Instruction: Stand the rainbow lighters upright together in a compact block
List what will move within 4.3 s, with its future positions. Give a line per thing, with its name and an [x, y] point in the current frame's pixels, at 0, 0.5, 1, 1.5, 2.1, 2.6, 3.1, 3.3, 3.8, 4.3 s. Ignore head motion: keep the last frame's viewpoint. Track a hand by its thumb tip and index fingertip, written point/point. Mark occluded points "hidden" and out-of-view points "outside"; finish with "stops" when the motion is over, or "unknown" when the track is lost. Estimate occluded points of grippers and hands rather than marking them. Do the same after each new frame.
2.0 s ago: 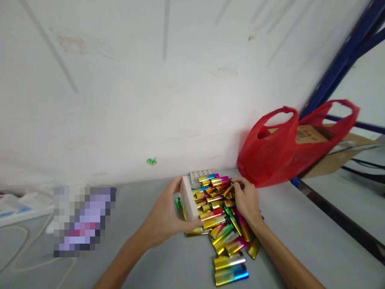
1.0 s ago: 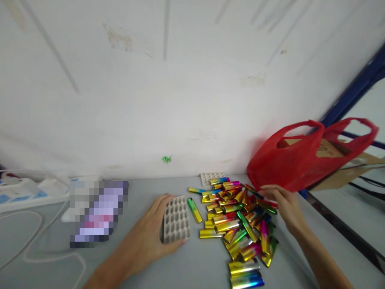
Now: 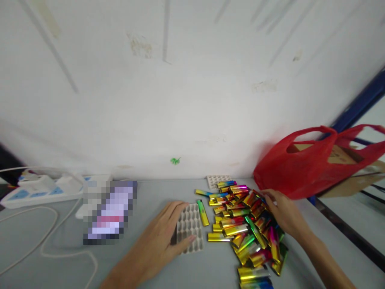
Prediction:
white slotted tray: [189, 228] [189, 228] [190, 236] [193, 241] [195, 257] [193, 259] [194, 260] [193, 260] [193, 262] [195, 258]
green and gold lighter: [203, 213] [203, 213] [201, 210] [199, 210] [201, 217] [201, 219] [206, 218] [205, 220] [203, 224] [200, 229]
left hand: [191, 234]/[194, 208] [187, 229]/[193, 208] [185, 238]/[191, 216] [189, 242]/[191, 211] [192, 241]/[193, 228] [190, 239]/[193, 227] [194, 238]/[195, 226] [194, 239]/[196, 225] [196, 238]/[196, 223] [193, 241]/[196, 218]
right hand: [265, 195]/[259, 194] [215, 200]/[214, 204] [205, 212]/[204, 212] [198, 205]/[194, 205] [201, 201]/[190, 227] [202, 205]/[200, 234] [206, 206]/[208, 233] [207, 208]/[207, 235] [204, 212]/[204, 240] [204, 222]/[196, 248]

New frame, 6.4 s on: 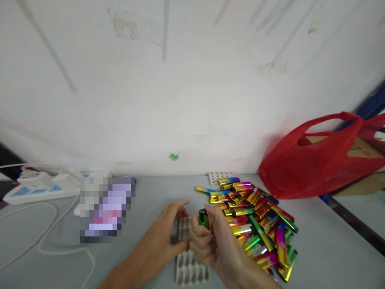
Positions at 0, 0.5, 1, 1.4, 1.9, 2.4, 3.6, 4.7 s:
green and gold lighter: [204, 219] [202, 223] [200, 217] [184, 223] [182, 222] [179, 220] stops
blue and gold lighter: [205, 189] [205, 189] [205, 189] [205, 189] [205, 189] [205, 189] [192, 198] [202, 208]
left hand: [187, 236]/[191, 206] [189, 236]/[192, 207] [190, 236]/[193, 211] [189, 234]/[190, 217] [188, 235]/[191, 214] [189, 235]/[192, 212] [188, 228]/[189, 223] [187, 229]/[189, 221]
right hand: [202, 206]/[207, 234] [200, 214]/[208, 239] [200, 202]/[188, 211] [185, 219]/[181, 217] [182, 223]/[175, 219] [187, 222]/[181, 206] [202, 219]/[189, 206] [198, 208]/[199, 206]

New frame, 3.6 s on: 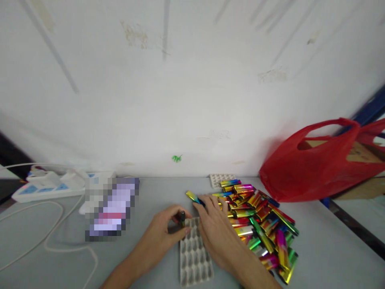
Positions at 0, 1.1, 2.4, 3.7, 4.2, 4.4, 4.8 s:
blue and gold lighter: [195, 198] [205, 208] [209, 213] [204, 215] [192, 215] [191, 215] [189, 217]
right hand: [204, 220]/[192, 207] [201, 209]/[201, 207] [209, 198]/[207, 224] [203, 201]/[199, 219] [193, 214]/[187, 212] [193, 214]/[187, 213] [190, 218]/[182, 219]

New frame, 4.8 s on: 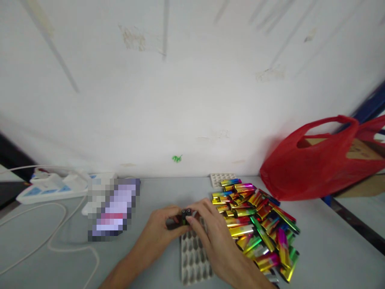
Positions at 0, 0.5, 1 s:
blue and gold lighter: [221, 194] [211, 201] [202, 207]
right hand: [190, 217]/[183, 219] [218, 205]/[210, 193] [207, 211]/[195, 208]

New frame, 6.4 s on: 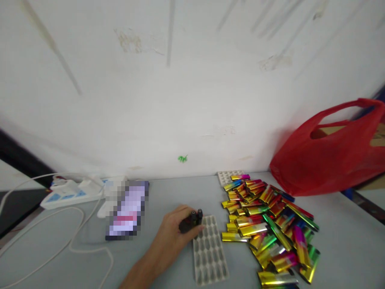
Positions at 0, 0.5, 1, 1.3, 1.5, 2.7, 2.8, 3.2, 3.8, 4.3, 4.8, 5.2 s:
blue and gold lighter: hidden hidden [289, 217] [233, 200] [228, 205] [226, 210] [227, 209] [229, 213] [229, 214] [216, 211] [199, 235] [198, 234]
left hand: [205, 225]/[200, 227] [205, 226]/[202, 226] [205, 225]/[202, 226] [206, 224]/[202, 226] [205, 225]/[201, 228] [205, 229]/[202, 223] [204, 228]/[202, 222] [204, 227]/[200, 226] [204, 229]/[200, 226] [204, 240]/[203, 215] [209, 250]/[206, 218] [210, 248]/[205, 222]

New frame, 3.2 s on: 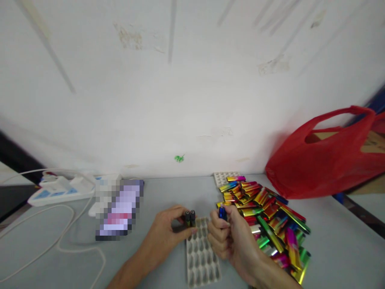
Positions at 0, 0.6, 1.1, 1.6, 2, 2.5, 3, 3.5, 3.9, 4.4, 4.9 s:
blue and gold lighter: [223, 214] [222, 215] [210, 212] [192, 235] [191, 235] [189, 230] stops
pink and gold lighter: hidden hidden hidden hidden hidden hidden hidden [205, 200] [206, 209] [212, 213] [221, 217]
left hand: [198, 228]/[193, 227] [198, 229]/[194, 227] [197, 241]/[197, 216] [202, 251]/[199, 218] [202, 249]/[198, 223] [197, 254]/[196, 222] [197, 253]/[197, 220] [198, 251]/[196, 222] [197, 249]/[196, 222] [198, 251]/[195, 226] [198, 252]/[197, 223]
right hand: [220, 205]/[226, 229] [220, 205]/[224, 228] [213, 207]/[207, 213] [194, 244]/[189, 234] [192, 245]/[186, 231] [225, 206]/[217, 195] [226, 202]/[215, 197] [213, 202]/[217, 200] [212, 210]/[202, 204] [213, 200]/[203, 216] [219, 206]/[226, 233]

